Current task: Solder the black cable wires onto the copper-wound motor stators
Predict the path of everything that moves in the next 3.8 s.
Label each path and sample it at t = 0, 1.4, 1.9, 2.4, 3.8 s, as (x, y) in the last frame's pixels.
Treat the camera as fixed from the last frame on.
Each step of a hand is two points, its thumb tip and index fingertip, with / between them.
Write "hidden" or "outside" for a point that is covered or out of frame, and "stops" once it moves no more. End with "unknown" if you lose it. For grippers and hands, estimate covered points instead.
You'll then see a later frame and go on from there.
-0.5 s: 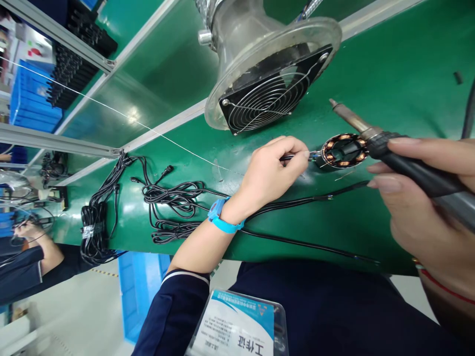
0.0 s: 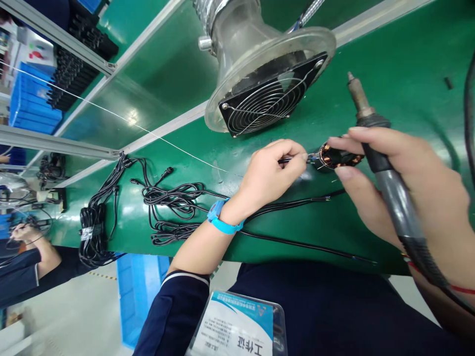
soldering iron: (386, 173) (374, 165) (418, 199) (405, 214) (420, 180)
thin silver solder wire: (160, 137) (157, 127) (160, 152) (168, 154) (169, 153)
left hand: (301, 156)/(303, 165) (313, 165)/(310, 171) (305, 175)/(305, 179) (306, 173)/(302, 177) (307, 174)/(307, 175)
right hand: (337, 171)/(347, 128) (320, 164)/(339, 123) (384, 208)/(391, 191) (383, 220)/(376, 211) (363, 177)/(371, 136)

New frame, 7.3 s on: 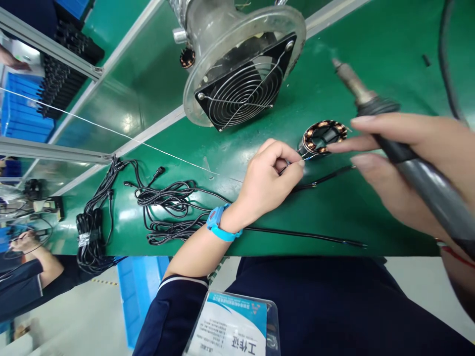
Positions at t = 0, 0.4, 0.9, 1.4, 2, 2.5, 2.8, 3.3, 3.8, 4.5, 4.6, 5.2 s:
soldering iron: (401, 150) (364, 146) (348, 156) (349, 156) (376, 133) (337, 171) (335, 171) hidden hidden hidden hidden hidden
copper-wound motor stator: (324, 138) (323, 140) (319, 157) (323, 159) (243, 144) (236, 142) stops
thin silver solder wire: (152, 147) (141, 146) (138, 156) (142, 153) (109, 129) (50, 122) (57, 96) (62, 93) (117, 127) (101, 120) (104, 123) (106, 109)
left hand: (297, 163)/(297, 167) (301, 163)/(292, 160) (296, 160)/(286, 164) (299, 153)/(297, 168) (206, 127)/(218, 136) (281, 161)/(284, 161) (293, 168)/(298, 158) (280, 166)/(284, 172) (279, 173)/(284, 174) (290, 179)/(292, 174) (290, 179)/(292, 174) (295, 177)/(292, 174)
right hand: (352, 158)/(339, 128) (328, 152)/(316, 124) (309, 168)/(307, 131) (310, 160)/(305, 135) (333, 136)/(336, 95) (304, 166)/(292, 148) (306, 166)/(292, 147) unknown

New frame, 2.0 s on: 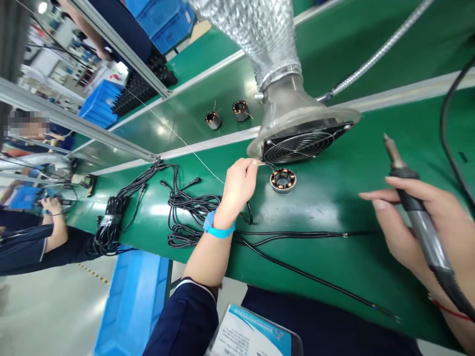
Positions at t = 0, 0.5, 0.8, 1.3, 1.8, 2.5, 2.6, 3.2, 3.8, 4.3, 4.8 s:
soldering iron: (414, 210) (374, 230) (373, 230) hidden hidden hidden hidden hidden hidden hidden hidden
copper-wound motor stator: hidden outside outside outside outside (368, 46) (365, 50) (341, 62) (350, 68) (452, 98) (463, 116)
copper-wound motor stator: hidden hidden hidden hidden hidden hidden hidden hidden (381, 62) outside outside
thin silver solder wire: (186, 144) (156, 133) (168, 118) (167, 115) (182, 140) (170, 131) (171, 133) (175, 124) (183, 127) (185, 135) (178, 136)
left hand: (257, 161)/(262, 169) (318, 206)/(321, 207) (330, 216)/(335, 208) (314, 209)/(317, 216) (307, 214)/(311, 215) (319, 223)/(320, 218) (319, 223)/(320, 219) (324, 223)/(320, 218) (324, 217)/(320, 216) stops
right hand: (373, 200)/(380, 170) (341, 217)/(334, 200) (344, 217)/(334, 199) outside unknown

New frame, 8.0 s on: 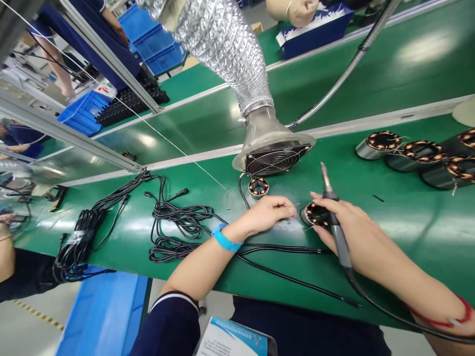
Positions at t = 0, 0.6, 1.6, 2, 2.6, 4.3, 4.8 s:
soldering iron: (335, 222) (334, 228) (366, 222) (362, 221) (353, 220) hidden (361, 225)
copper-wound motor stator: (315, 215) (317, 221) (327, 213) (321, 212) (321, 210) (327, 211) (327, 211)
thin silver solder wire: (182, 151) (187, 163) (196, 162) (194, 162) (187, 166) (202, 168) (202, 169)
left hand: (298, 210)/(295, 216) (305, 214)/(302, 221) (306, 241)/(305, 240) (309, 224)/(311, 224) (320, 222)/(304, 220) (307, 200)/(300, 205) (307, 199)/(300, 205)
right hand: (317, 224)/(310, 203) (306, 227)/(308, 206) (327, 226)/(328, 198) unknown

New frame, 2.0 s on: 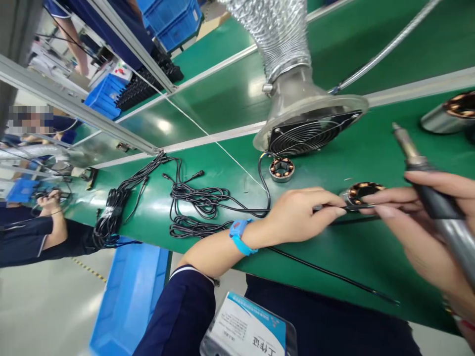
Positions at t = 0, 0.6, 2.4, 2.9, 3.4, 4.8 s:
soldering iron: (428, 208) (420, 205) hidden (426, 213) (441, 204) (425, 251)
thin silver solder wire: (212, 139) (204, 142) (220, 145) (220, 146) (218, 142) (224, 145)
left hand: (347, 210)/(347, 210) (368, 206)/(340, 205) (344, 182)/(335, 188) (344, 181)/(335, 188) (348, 180)/(336, 187) (336, 197)/(333, 200)

